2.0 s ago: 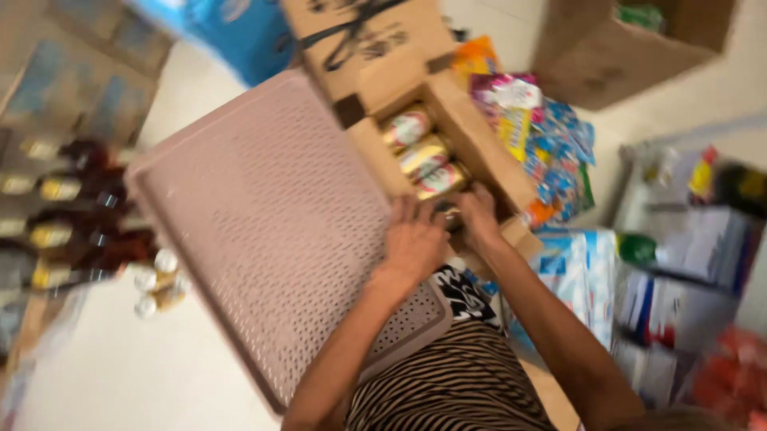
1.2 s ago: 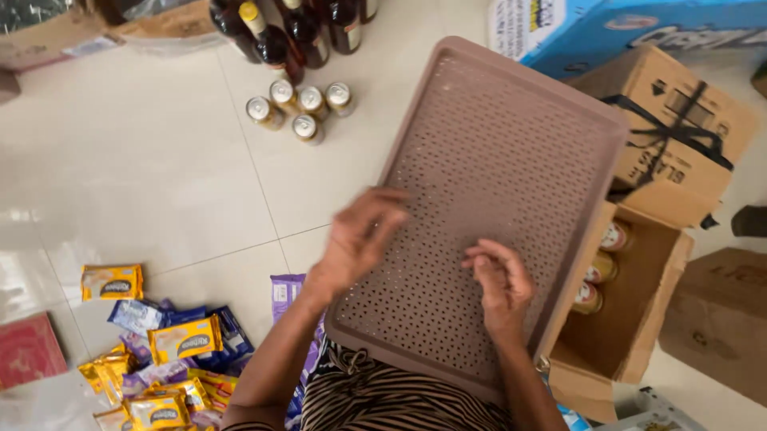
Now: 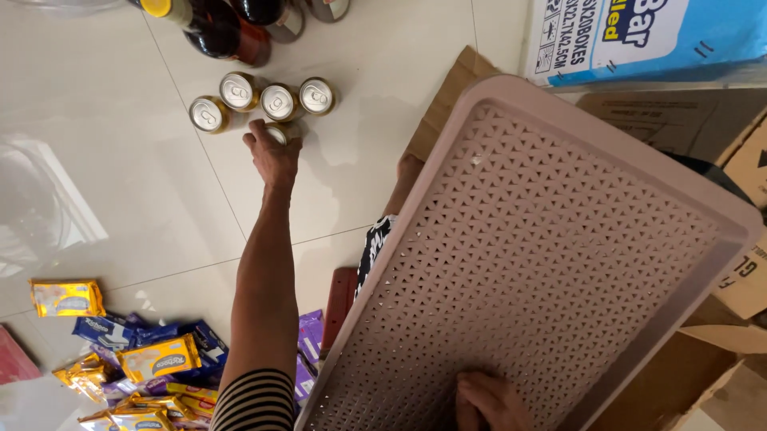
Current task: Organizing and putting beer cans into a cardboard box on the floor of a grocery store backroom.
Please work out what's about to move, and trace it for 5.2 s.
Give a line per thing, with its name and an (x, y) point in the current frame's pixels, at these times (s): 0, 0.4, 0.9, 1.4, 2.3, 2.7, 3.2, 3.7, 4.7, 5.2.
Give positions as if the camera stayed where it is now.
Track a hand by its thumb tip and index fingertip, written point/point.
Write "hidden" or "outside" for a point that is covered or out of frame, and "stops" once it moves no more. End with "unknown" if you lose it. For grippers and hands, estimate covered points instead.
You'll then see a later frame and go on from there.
gold beer can: (279, 134) (282, 193) (186, 357) (488, 376) (497, 377) (495, 382) (507, 403) (506, 364) (531, 418) outside
left hand: (300, 143)/(264, 125) (289, 201)/(258, 190) outside/(115, 352) (426, 409)/(472, 355) (460, 368)/(542, 381) (458, 358)/(542, 388) (468, 388)/(533, 345) (470, 359)/(522, 340) (542, 423)/(563, 375) (540, 425)/outside
right hand: (464, 389)/(468, 382) (468, 386)/(467, 377) outside/(465, 422) outside outside/(532, 394) outside/(527, 416) outside outside/(572, 419) outside outside

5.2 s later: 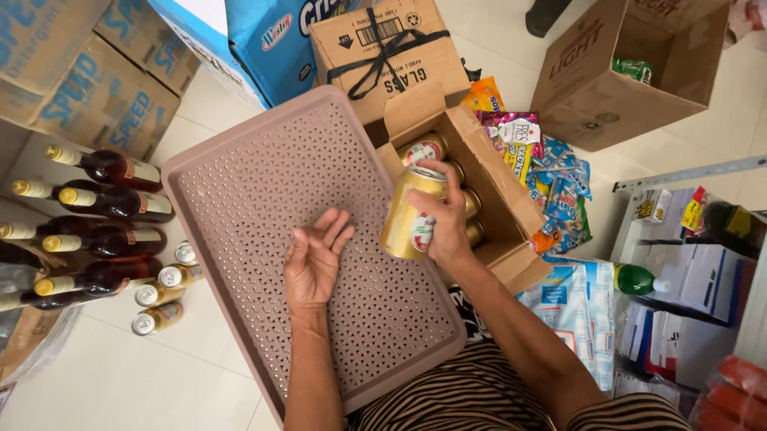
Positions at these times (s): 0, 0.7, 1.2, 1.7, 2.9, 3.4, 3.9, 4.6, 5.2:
gold beer can: (413, 212) (352, 225) (463, 197) (470, 224) (468, 231) (472, 229) (464, 207) (464, 205) (469, 212)
left hand: (296, 232)/(315, 237) (334, 258)/(323, 211) (328, 236)/(325, 206) (329, 233)/(328, 205) stops
right hand: (410, 199)/(417, 164) (336, 243)/(359, 187) (443, 212)/(485, 167) (455, 227)/(482, 198) (461, 217)/(481, 198) (462, 216)/(493, 198) (460, 212)/(483, 210) (456, 190)/(456, 195) (474, 201)/(469, 196)

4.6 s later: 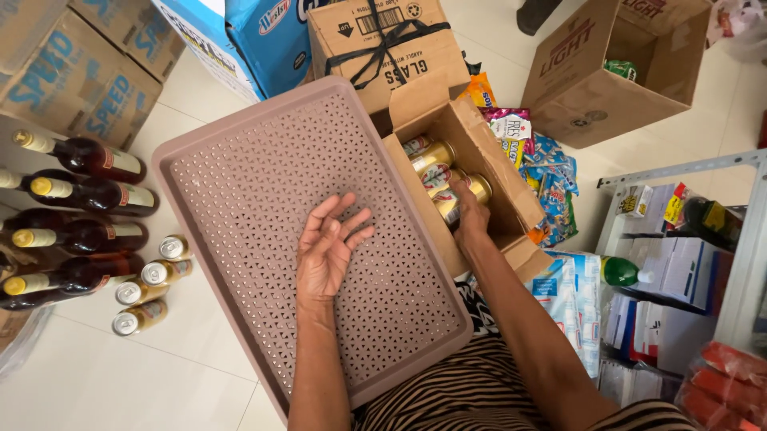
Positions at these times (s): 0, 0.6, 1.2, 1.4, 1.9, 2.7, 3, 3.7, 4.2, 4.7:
gold beer can: (463, 199) (468, 206) (472, 218) stops
left hand: (335, 223)/(337, 198) (334, 224)/(336, 198) (336, 223)/(336, 198) (334, 223)/(335, 198) (332, 224)/(333, 198) (325, 232)/(323, 207) (328, 235)/(326, 210) (306, 238)/(303, 213) (150, 306)/(155, 293) (143, 330)/(123, 330)
right hand: (455, 183)/(454, 189) (473, 194)/(467, 189) (476, 203)/(473, 199) (467, 208)/(467, 207) (478, 230)/(473, 227) (445, 200)/(446, 191) (376, 213)/(380, 185) (336, 243)/(337, 206) (247, 259)/(237, 249) (232, 260)/(226, 257)

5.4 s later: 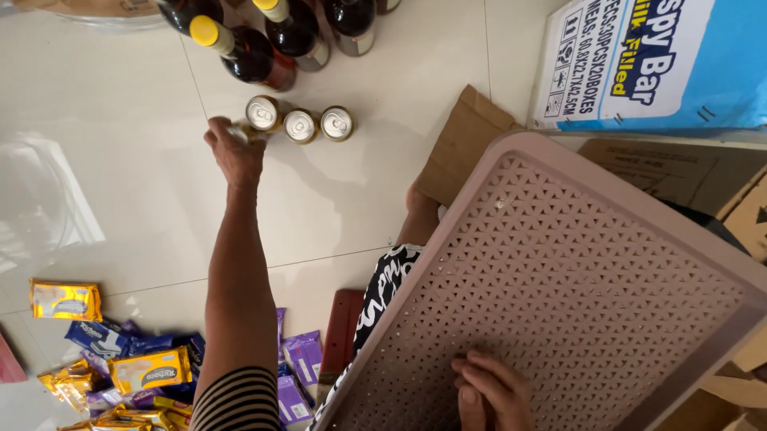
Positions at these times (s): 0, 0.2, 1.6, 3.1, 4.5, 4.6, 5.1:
gold beer can: (242, 133) (246, 142) (513, 382) (514, 426) outside outside (538, 412)
left hand: (263, 142)/(227, 118) (264, 155)/(231, 138) outside outside outside outside outside
right hand: (472, 383)/(469, 366) (469, 385)/(468, 372) outside outside outside outside outside

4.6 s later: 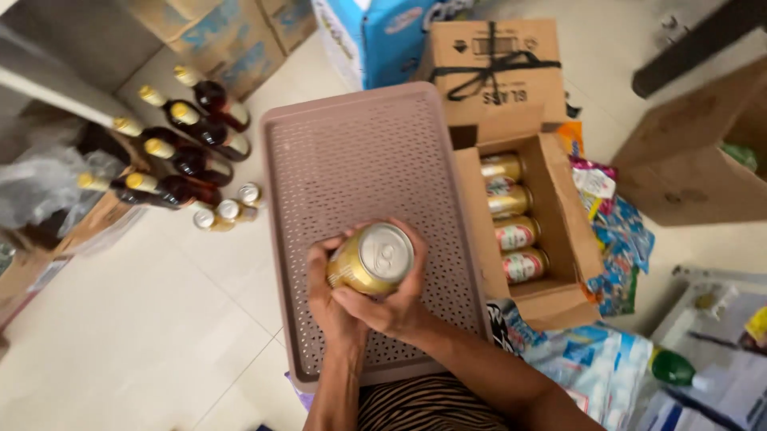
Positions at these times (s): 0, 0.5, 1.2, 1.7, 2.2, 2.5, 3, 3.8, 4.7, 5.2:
gold beer can: (370, 260) (406, 234) (438, 226) (400, 255) (392, 261) (408, 244) (395, 272) (387, 281) (383, 281) (423, 223)
left hand: (317, 254)/(346, 244) (343, 228)/(354, 199) (326, 240)/(379, 190) (310, 241)/(332, 196) (313, 236)/(349, 208) (332, 235)/(372, 210) (333, 229)/(371, 207) (339, 228)/(370, 213) (339, 231)/(369, 217) (380, 243)/(404, 230)
right hand: (346, 289)/(388, 227) (421, 220)/(407, 207) (455, 217)/(448, 189) (407, 254)/(407, 222) (379, 281)/(404, 215) (389, 263)/(425, 204) (376, 295)/(405, 226) (366, 308)/(393, 238) (362, 313)/(384, 244) (395, 240)/(435, 194)

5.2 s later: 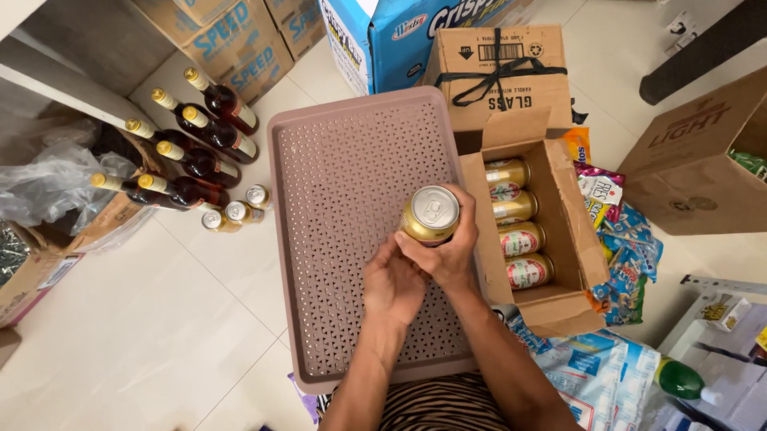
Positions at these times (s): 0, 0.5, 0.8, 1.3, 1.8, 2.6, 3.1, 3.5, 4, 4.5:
gold beer can: (429, 218) (417, 244) (407, 249) (376, 239) (376, 244) (388, 247) (396, 251) (488, 205) (557, 188) (526, 187)
left hand: (387, 239)/(412, 227) (376, 232)/(398, 205) (390, 241)/(394, 216) (338, 239)/(379, 225) (329, 239)/(368, 216) (331, 237)/(363, 199) (345, 235)/(374, 201) (403, 234)/(406, 202) (511, 276)/(513, 253) (492, 277)/(502, 251)
right hand: (401, 235)/(441, 189) (394, 248)/(413, 203) (414, 213)/(403, 213) (368, 248)/(391, 194) (391, 230)/(392, 199) (379, 248)/(389, 200) (391, 259)/(396, 208) (478, 214)/(502, 178) (553, 188)/(597, 179) (535, 180)/(551, 177)

